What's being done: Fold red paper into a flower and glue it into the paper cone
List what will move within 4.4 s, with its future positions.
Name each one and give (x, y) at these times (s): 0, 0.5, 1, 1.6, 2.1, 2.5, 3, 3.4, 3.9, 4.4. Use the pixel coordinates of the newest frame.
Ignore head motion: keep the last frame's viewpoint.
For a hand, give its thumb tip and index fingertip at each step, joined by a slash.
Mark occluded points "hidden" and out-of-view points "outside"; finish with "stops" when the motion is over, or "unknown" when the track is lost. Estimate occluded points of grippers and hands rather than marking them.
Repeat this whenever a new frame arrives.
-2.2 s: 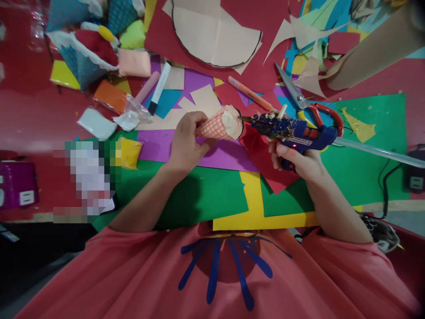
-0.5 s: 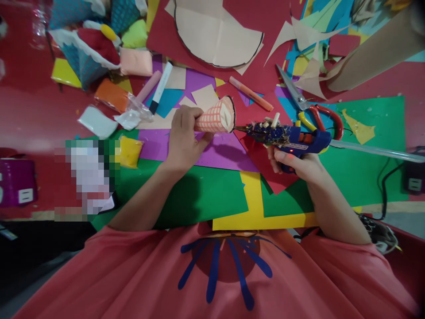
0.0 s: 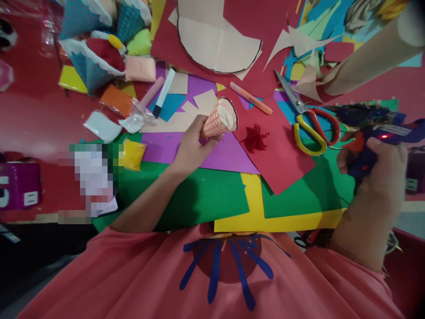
orange checkered paper cone: (220, 120) (221, 132) (224, 135) (225, 136) (224, 136) (228, 142) (230, 144) (221, 131) stops
blue hot glue gun: (379, 136) (370, 148) stops
folded red paper flower: (255, 137) (255, 137) (252, 136) (252, 140) (260, 137) (264, 138) (257, 142) (264, 133) (260, 140) (259, 140)
left hand: (221, 134)/(215, 128) (231, 149)/(223, 135) (227, 149)/(222, 132) (227, 149)/(222, 133) (227, 148)/(220, 130) (227, 154)/(227, 136) (231, 156)/(230, 138) (224, 145)/(220, 131) stops
right hand: (358, 137)/(359, 138) (373, 148)/(380, 159) (252, 139)/(254, 127) (241, 145)/(243, 135) (257, 133)/(251, 133) (266, 135)/(260, 126) (261, 143)/(256, 135) (264, 135)/(258, 123) (267, 140)/(257, 140) (261, 140)/(258, 139)

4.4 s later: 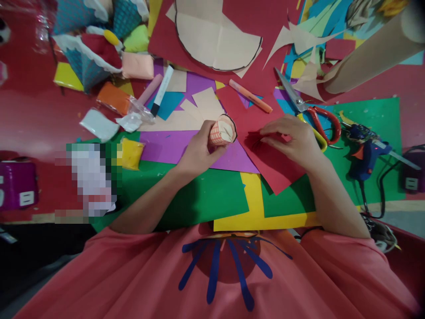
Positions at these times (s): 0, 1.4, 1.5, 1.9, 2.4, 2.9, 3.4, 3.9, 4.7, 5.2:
orange checkered paper cone: (222, 132) (229, 144) (228, 144) (229, 146) (230, 149) (226, 145) (230, 145) (232, 143) (232, 148) (233, 147)
folded red paper flower: (259, 139) (251, 147) (251, 147) (251, 147) (250, 149) (241, 130) (247, 132) (247, 134) (247, 138) (249, 140)
left hand: (224, 145)/(220, 132) (228, 154)/(228, 137) (228, 155)/(229, 137) (229, 156)/(232, 138) (231, 160)/(235, 142) (232, 154)/(227, 133) (225, 153)/(228, 133) (227, 155)/(230, 132) (240, 158)/(238, 139) (243, 159)/(238, 142)
right hand: (261, 138)/(258, 138) (258, 150)/(254, 147) (259, 150)/(254, 147) (259, 151)/(254, 147) (260, 152)/(255, 149) (267, 145)/(264, 145) (245, 145)/(244, 156) (245, 143)/(253, 161) (250, 146)/(248, 153) (249, 146)/(251, 157)

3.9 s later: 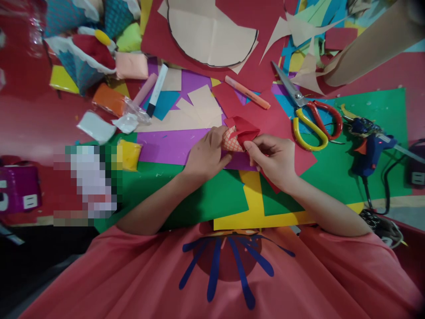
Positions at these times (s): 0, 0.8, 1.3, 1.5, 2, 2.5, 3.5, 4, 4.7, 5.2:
orange checkered paper cone: (230, 141) (230, 146) (231, 146) (230, 146) (229, 151) (228, 150) (225, 129) (229, 131) stops
folded red paper flower: (244, 131) (243, 136) (245, 138) (245, 138) (245, 145) (244, 145) (241, 125) (244, 128) (244, 129) (244, 132)
left hand: (226, 153)/(227, 130) (238, 157)/(236, 137) (241, 157)/(236, 140) (241, 157)/(236, 140) (238, 162)/(240, 144) (235, 161)/(236, 150) (232, 138)/(228, 114) (226, 143)/(231, 118) (227, 144)/(232, 120) (229, 145)/(234, 121)
right hand: (241, 141)/(250, 159) (246, 144)/(245, 151) (245, 144)/(248, 155) (246, 145)/(248, 156) (256, 145)/(249, 141) (257, 150)/(247, 151) (259, 121)/(249, 120) (252, 123)/(249, 123) (252, 126)/(245, 123) (253, 126)/(243, 125)

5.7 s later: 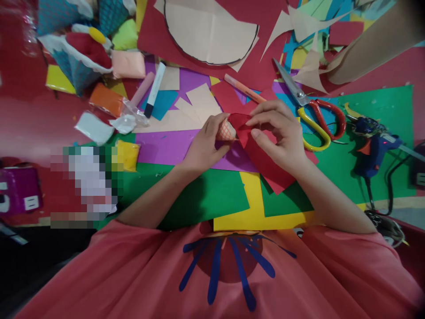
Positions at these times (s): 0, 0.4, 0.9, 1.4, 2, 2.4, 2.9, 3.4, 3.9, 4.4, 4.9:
orange checkered paper cone: (226, 131) (226, 132) (229, 134) (229, 135) (231, 135) (236, 140) (240, 145) (240, 144) (238, 143) (234, 137) (233, 135)
folded red paper flower: (242, 128) (240, 126) (241, 129) (241, 130) (247, 124) (253, 133) (252, 136) (252, 135) (252, 133) (251, 126) (250, 124)
left hand: (227, 142)/(230, 116) (229, 144)/(230, 117) (230, 144)/(233, 120) (230, 145)/(233, 120) (242, 143)/(237, 133) (243, 151)/(239, 135) (248, 158)/(240, 137) (247, 156)/(239, 135) (246, 153)/(239, 136) (240, 147)/(235, 128) (241, 144)/(233, 126)
right hand: (250, 131)/(245, 129) (245, 135)/(240, 131) (246, 130)/(242, 126) (245, 129)/(242, 127) (261, 121)/(248, 116) (260, 124)/(251, 123) (254, 129)/(254, 138) (255, 130)/(255, 137) (256, 123)/(249, 129) (256, 134)/(259, 133) (251, 134)/(251, 141)

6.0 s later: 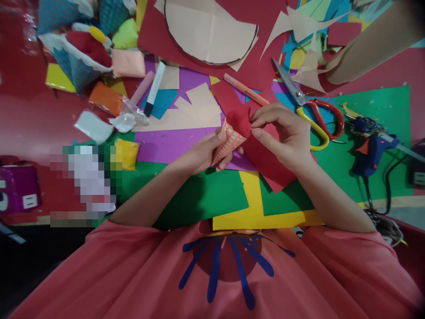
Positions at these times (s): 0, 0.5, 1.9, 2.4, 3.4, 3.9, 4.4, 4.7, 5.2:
folded red paper flower: (240, 121) (243, 125) (246, 127) (247, 132) (247, 127) (246, 126) (243, 125) (240, 121) (239, 117)
left hand: (231, 126)/(239, 146) (232, 129)/(238, 148) (238, 138)/(242, 131) (243, 145)/(242, 138) (238, 153)/(235, 125) (238, 153)/(232, 124) (238, 150)/(229, 122) (236, 143)/(231, 120) (231, 135)/(232, 124)
right hand: (251, 130)/(253, 131) (253, 128)/(256, 125) (251, 136)/(255, 128) (251, 137)/(247, 142) (246, 136)/(249, 145) (243, 137)/(245, 147) (238, 143)/(243, 148) (251, 128)/(256, 128) (268, 114)/(258, 127)

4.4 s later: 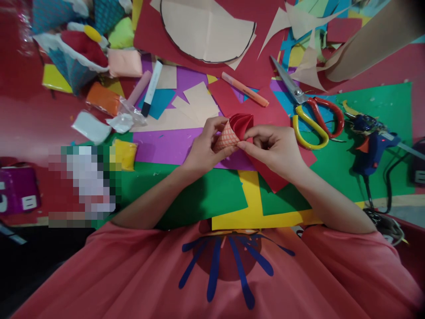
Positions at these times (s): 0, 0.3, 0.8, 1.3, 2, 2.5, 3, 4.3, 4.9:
folded red paper flower: (241, 124) (238, 120) (237, 116) (235, 116) (241, 122) stops
left hand: (236, 150)/(227, 121) (234, 143)/(228, 119) (229, 135)/(230, 123) (231, 136)/(235, 120) (237, 145)/(235, 122) (236, 145)/(235, 122) (235, 146)/(235, 123) (231, 133)/(235, 141) (229, 120)/(237, 147)
right hand: (236, 143)/(241, 148) (248, 127)/(253, 128) (265, 113)/(256, 127) (246, 140)/(236, 126) (246, 131)/(246, 139) (243, 131)/(244, 145) (241, 136)/(244, 146) (243, 132)/(249, 140) (244, 130)/(249, 139)

